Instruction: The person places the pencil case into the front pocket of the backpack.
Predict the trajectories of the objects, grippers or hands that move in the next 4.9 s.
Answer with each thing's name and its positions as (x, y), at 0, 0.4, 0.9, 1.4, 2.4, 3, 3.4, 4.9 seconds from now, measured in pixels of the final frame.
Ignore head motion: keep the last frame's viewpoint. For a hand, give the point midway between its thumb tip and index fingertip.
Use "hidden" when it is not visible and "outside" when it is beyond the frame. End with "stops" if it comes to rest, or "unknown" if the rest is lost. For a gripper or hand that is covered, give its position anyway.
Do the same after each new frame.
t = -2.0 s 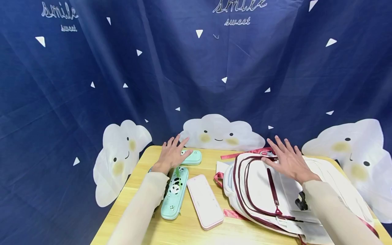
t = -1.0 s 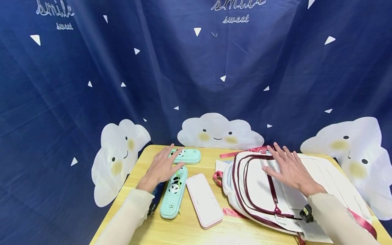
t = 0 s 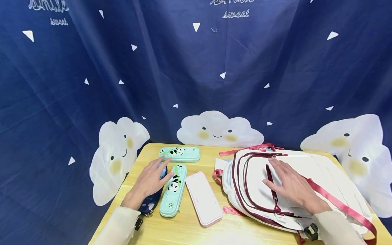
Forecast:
left hand: (170, 166) (167, 173) (164, 181) (160, 187) (153, 196) stops
right hand: (266, 171) (267, 177) (264, 186) (259, 193) (259, 199) (259, 198) (257, 198) (247, 193)

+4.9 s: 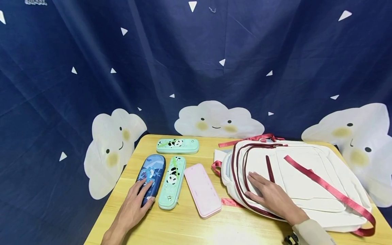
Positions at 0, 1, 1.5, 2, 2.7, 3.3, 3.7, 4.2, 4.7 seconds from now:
right hand: (247, 186) (250, 182) (248, 186) (248, 188) (248, 184) (256, 177) (259, 174) (269, 169) (279, 166)

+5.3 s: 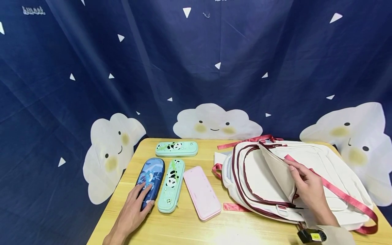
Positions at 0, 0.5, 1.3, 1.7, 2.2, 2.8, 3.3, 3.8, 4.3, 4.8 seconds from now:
right hand: (288, 165) (298, 165) (299, 166) (295, 166) (289, 166) (285, 164) (284, 163) (281, 165) (280, 166) (283, 164)

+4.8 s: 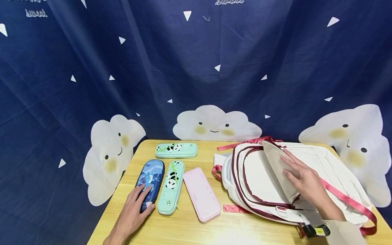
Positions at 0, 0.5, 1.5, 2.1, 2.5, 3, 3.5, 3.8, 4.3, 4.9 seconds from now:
blue pencil case: (149, 184) (149, 184) (148, 184) (146, 184) (148, 182) (160, 179) (177, 175) (189, 176) (211, 176) (234, 177)
left hand: (152, 196) (152, 198) (147, 195) (143, 195) (143, 196) (154, 194) (171, 190) (182, 191) (204, 189) (223, 191)
right hand: (282, 165) (286, 164) (290, 163) (289, 163) (289, 164) (290, 163) stops

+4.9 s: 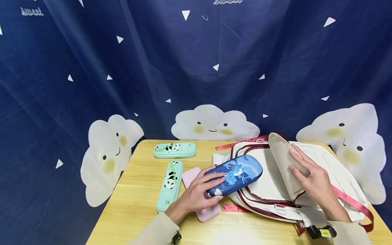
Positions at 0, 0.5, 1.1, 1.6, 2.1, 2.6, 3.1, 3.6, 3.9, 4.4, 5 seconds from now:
blue pencil case: (233, 176) (244, 175) (250, 174) (253, 176) (258, 182) (264, 187) stops
left hand: (222, 190) (232, 188) (239, 187) (242, 188) (248, 192) (256, 197) (258, 199) (258, 200) (257, 199) (254, 198) (251, 196)

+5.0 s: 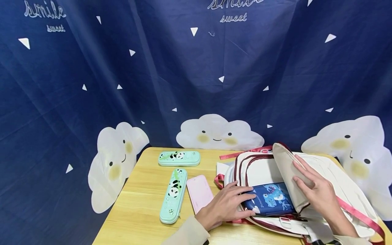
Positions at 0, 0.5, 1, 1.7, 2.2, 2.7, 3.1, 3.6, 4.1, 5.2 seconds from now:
blue pencil case: (268, 199) (272, 199) (276, 199) (277, 198) (278, 198) (279, 198) stops
left hand: (256, 206) (260, 205) (265, 204) (268, 203) (268, 201) (268, 202) (271, 201) (276, 200) (279, 200) (269, 197)

